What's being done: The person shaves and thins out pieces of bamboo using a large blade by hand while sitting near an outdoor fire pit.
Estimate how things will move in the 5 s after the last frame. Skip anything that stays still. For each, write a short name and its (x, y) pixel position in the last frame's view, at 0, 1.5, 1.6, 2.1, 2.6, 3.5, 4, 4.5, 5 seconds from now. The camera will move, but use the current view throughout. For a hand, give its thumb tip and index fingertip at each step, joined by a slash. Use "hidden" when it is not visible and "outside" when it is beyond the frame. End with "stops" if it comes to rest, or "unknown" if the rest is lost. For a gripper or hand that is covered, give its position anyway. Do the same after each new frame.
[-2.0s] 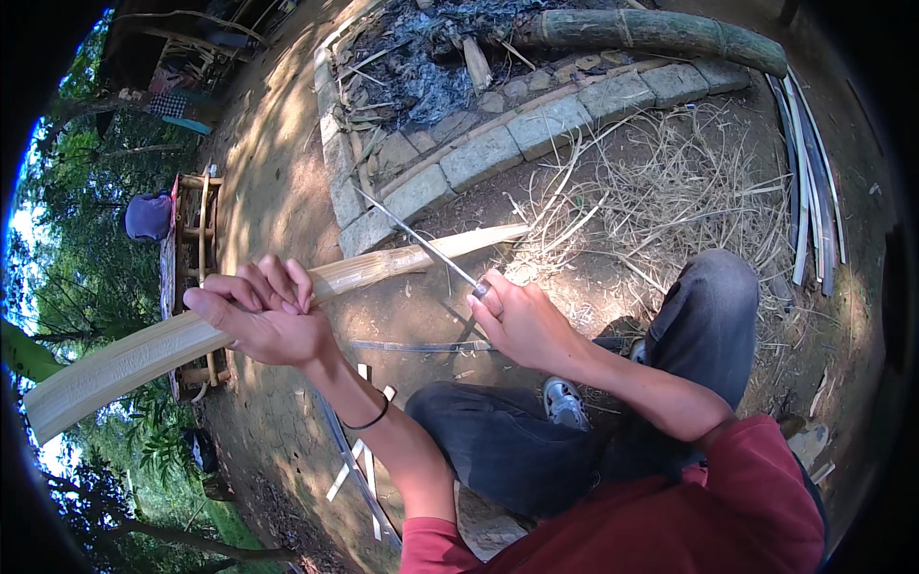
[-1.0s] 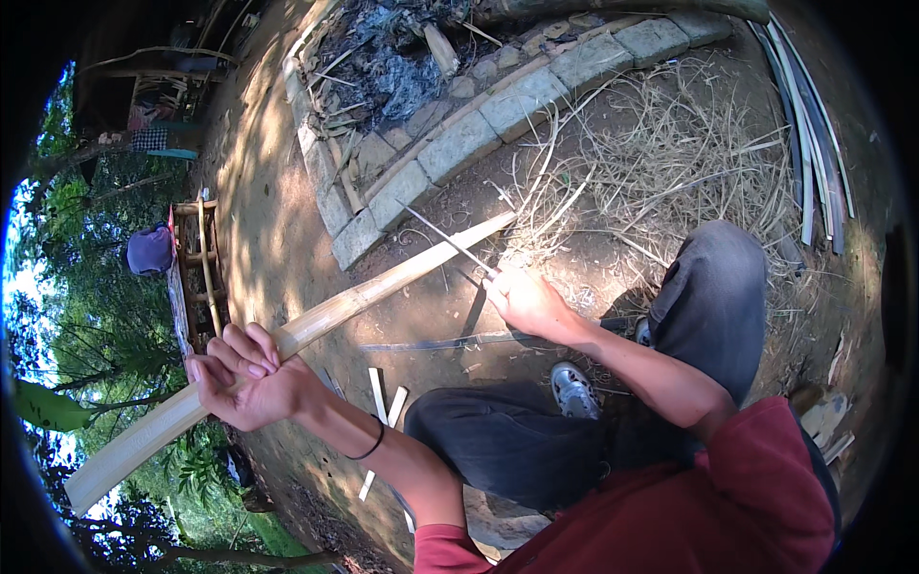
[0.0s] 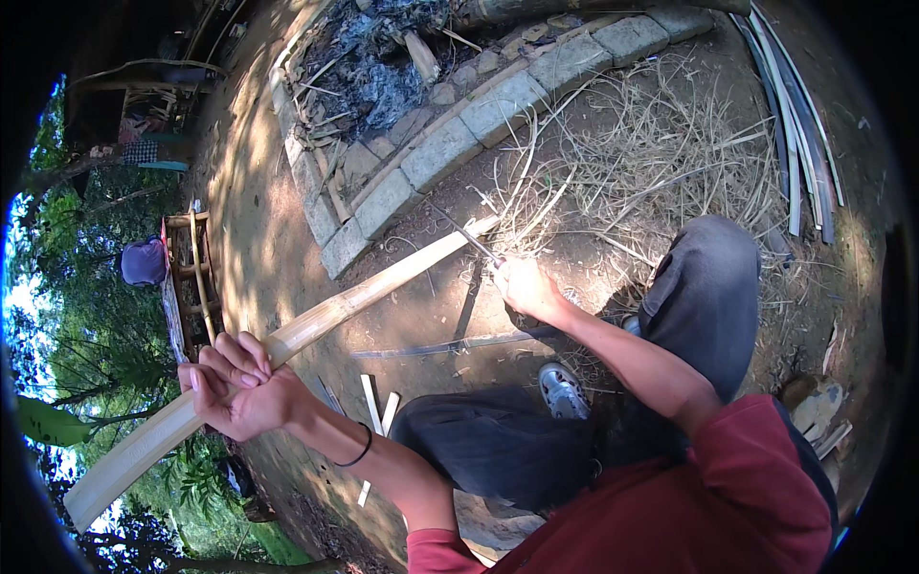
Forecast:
long flat bamboo strip: (297, 333) (293, 334) (288, 337) (277, 353) (282, 348) (290, 342) stops
machete with reddish wooden handle: (470, 237) (506, 236) (487, 247) (394, 275) (420, 272) (379, 292) (385, 290) (389, 278) (429, 259)
left hand: (190, 375)/(216, 387) (194, 372)/(223, 387) (188, 386)/(214, 388) (182, 443)/(217, 384) (173, 431)/(225, 389) (178, 434)/(240, 389) (176, 428)/(237, 390) (172, 423)/(234, 387) (165, 418)/(231, 389)
right hand: (493, 277)/(501, 281) (519, 267)/(528, 277) (500, 278)/(510, 283) (443, 336)/(467, 338) (466, 326)/(480, 320) (441, 355)/(455, 338) (443, 346)/(458, 337) (450, 333)/(464, 328) (476, 310)/(486, 309)

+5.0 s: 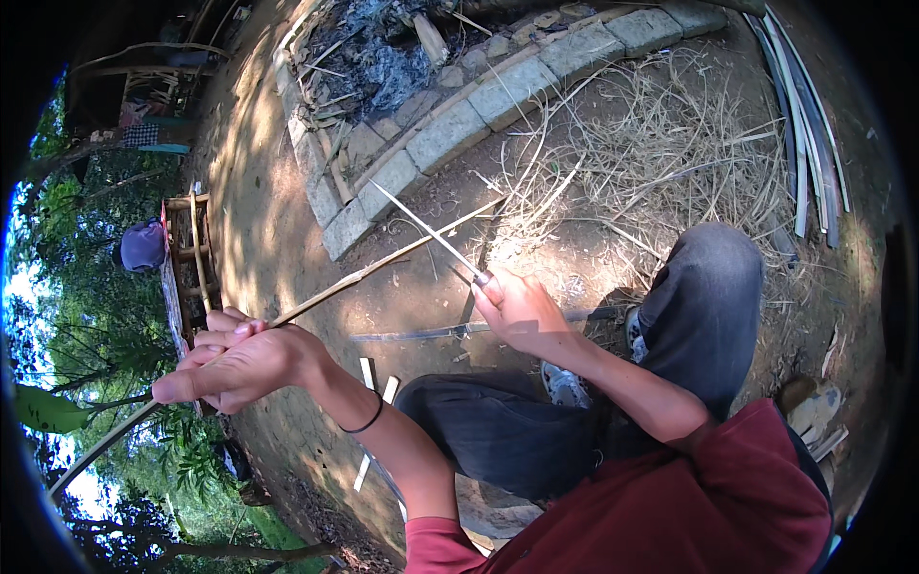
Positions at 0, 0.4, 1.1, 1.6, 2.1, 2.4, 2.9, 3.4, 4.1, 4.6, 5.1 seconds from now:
long flat bamboo strip: (290, 316) (291, 310) (293, 306) (293, 299) (290, 298) (292, 298) (305, 285) (313, 277) (314, 282) (309, 284) (309, 291)
machete with reddish wooden handle: (438, 238) (429, 241) (462, 231) (479, 218) (502, 223) (463, 227) (445, 238) (456, 229) (479, 230) (445, 232) (466, 237)
left hand: (158, 399)/(229, 368) (158, 400)/(228, 370) (156, 395)/(224, 363) (151, 381)/(223, 355) (150, 385)/(219, 349) (149, 380)/(210, 342) (146, 385)/(203, 324) (146, 362)/(206, 321) (163, 332)/(211, 332) (158, 334)/(207, 333) (159, 339)/(209, 338)
right hand: (485, 292)/(495, 292) (477, 299)/(488, 294) (494, 282)/(501, 282) (507, 271)/(514, 277) (516, 261)/(523, 274) (496, 281)/(497, 273) (484, 291)/(493, 288) (497, 290)/(499, 286) (504, 287)/(510, 286) (489, 295)/(498, 296) (492, 287)/(499, 287)

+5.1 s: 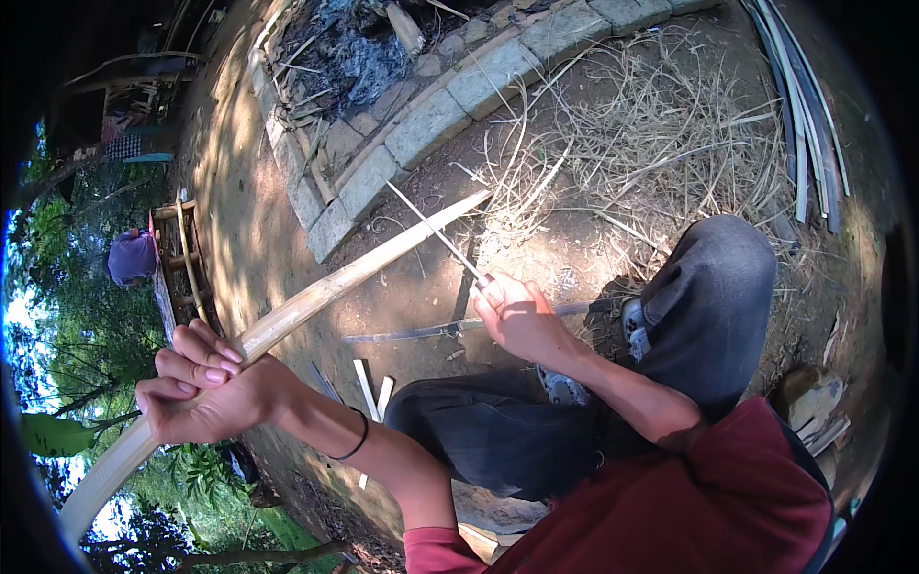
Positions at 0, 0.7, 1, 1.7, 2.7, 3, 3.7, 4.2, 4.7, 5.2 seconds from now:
machete with reddish wooden handle: (445, 241) (401, 258) (382, 268) (433, 244) (448, 227) (450, 226) (417, 242) (411, 241) (424, 233) (438, 233)
left hand: (136, 394)/(182, 387) (144, 393)/(182, 393) (153, 391)/(185, 398) (152, 388)/(182, 394) (148, 390)/(186, 396) (145, 387)/(188, 403) (149, 381)/(168, 389) (149, 379)/(185, 400) (138, 380)/(163, 373) (139, 381)/(169, 378)
right hand: (476, 293)/(484, 292) (457, 319)/(470, 310) (445, 331)/(461, 324) (473, 297)/(480, 295) (480, 286)/(486, 291) (482, 282)/(492, 283) (464, 298)/(475, 299) (458, 310)/(466, 308) (470, 290)/(478, 291) (477, 283)/(485, 286)

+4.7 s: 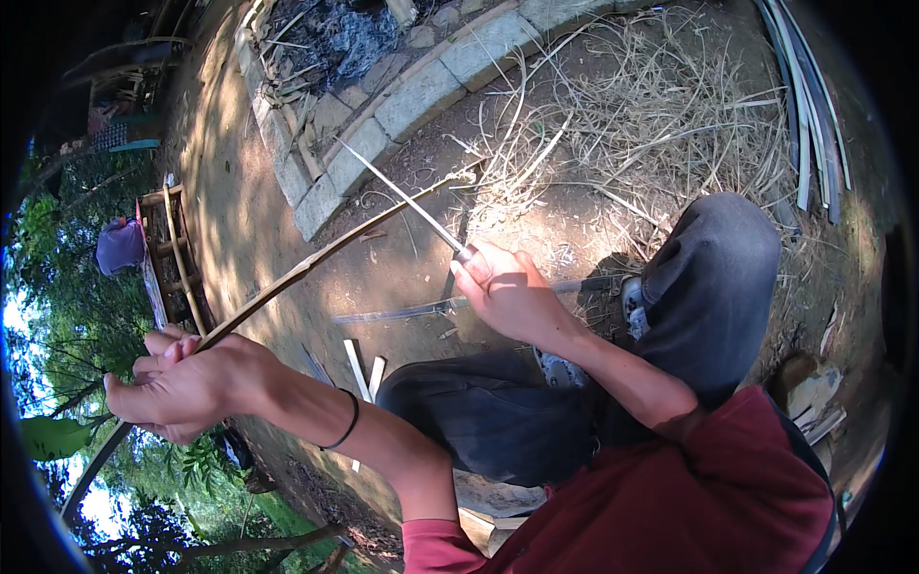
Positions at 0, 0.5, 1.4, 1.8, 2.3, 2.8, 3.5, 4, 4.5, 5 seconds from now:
long flat bamboo strip: (253, 306) (250, 311) (220, 327) (222, 340) (226, 305) (178, 308) (103, 171) (136, 67) (99, 154) (107, 286)
machete with reddish wooden handle: (418, 208) (433, 208) (502, 194) (515, 186) (427, 146) (342, 141) (300, 92) (344, 45) (419, 24) (206, 130)
left hand: (114, 377)/(139, 368) (115, 378)/(145, 374) (113, 351)/(148, 334) (134, 354)/(162, 346) (158, 317)/(174, 305) (130, 305)/(141, 285) unknown
right hand: (467, 268)/(476, 269) (474, 262)/(482, 264) (514, 215)/(522, 216) (534, 217)/(547, 218) (468, 186)/(489, 198) (381, 172)/(417, 193) (366, 153)/(382, 169) (386, 101)/(385, 132) (456, 81)/(441, 17) (282, 178)/(200, 89)

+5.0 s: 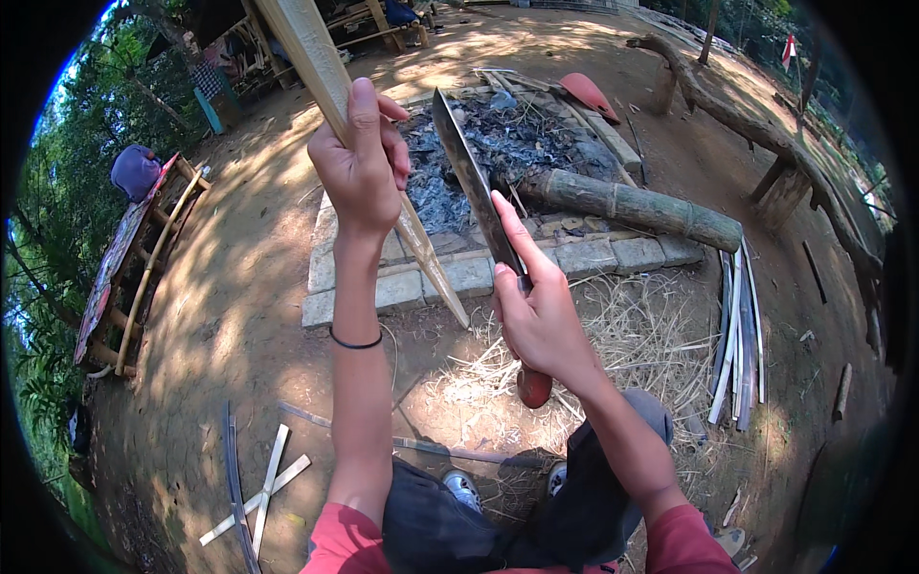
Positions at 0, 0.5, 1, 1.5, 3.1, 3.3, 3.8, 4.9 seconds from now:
long flat bamboo strip: (404, 215) (407, 247) (443, 239) (425, 235) (422, 240) (428, 239) (437, 236) (433, 233)
machete with reddish wooden handle: (488, 222) (447, 265) (458, 265) (454, 272) stops
left hand: (361, 84)/(405, 117) (350, 86)/(392, 131) (394, 70)/(403, 140) (363, 81)/(378, 152) (361, 96)/(375, 161) (366, 91)/(386, 161) (386, 81)/(397, 154) (367, 84)/(389, 159)
right hand: (506, 274)/(501, 204) (460, 312)/(456, 237) (472, 314)/(471, 248) (468, 317)/(462, 261) (464, 317)/(463, 258) (470, 313)/(471, 254) (472, 318)/(468, 263) (470, 324)/(471, 264)

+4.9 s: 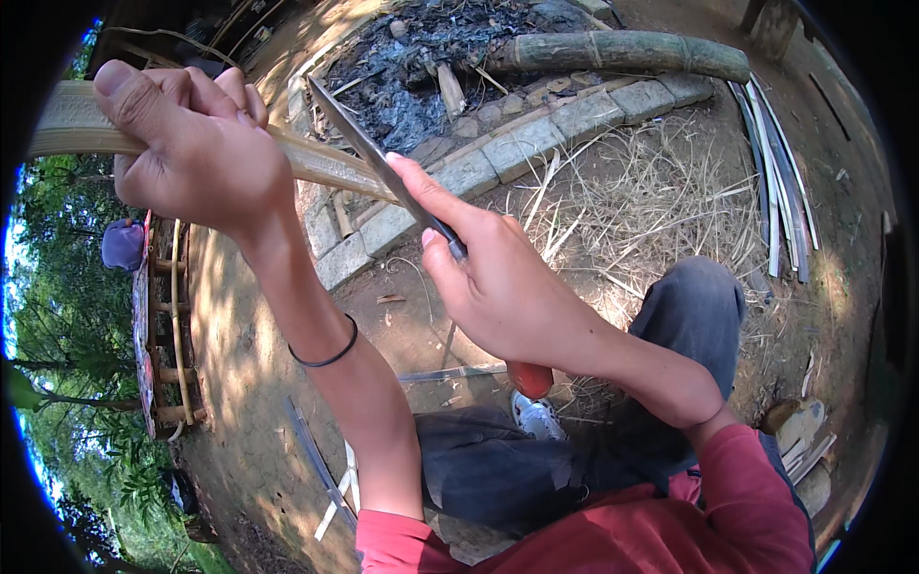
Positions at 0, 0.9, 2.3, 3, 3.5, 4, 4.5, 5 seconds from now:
long flat bamboo strip: (307, 159) (327, 149) (331, 156) (330, 155) (311, 164) (320, 157) (323, 147) (374, 132)
machete with reddish wooden handle: (399, 188) (408, 172) (416, 188) (438, 196) (417, 199) (406, 189) (417, 178) (433, 173)
left hand: (108, 78)/(205, 112) (125, 41)/(219, 92) (121, 54)/(214, 108) (120, 65)/(204, 118) (105, 90)/(191, 140) (116, 65)/(195, 126) (123, 47)/(211, 111) (154, 7)/(242, 85)
right hand: (437, 247)/(414, 169) (447, 223)/(415, 141) (450, 237)/(431, 164) (468, 229)/(446, 168) (445, 244)/(428, 176) (440, 238)/(417, 164) (448, 233)/(428, 155) (466, 237)/(447, 158)

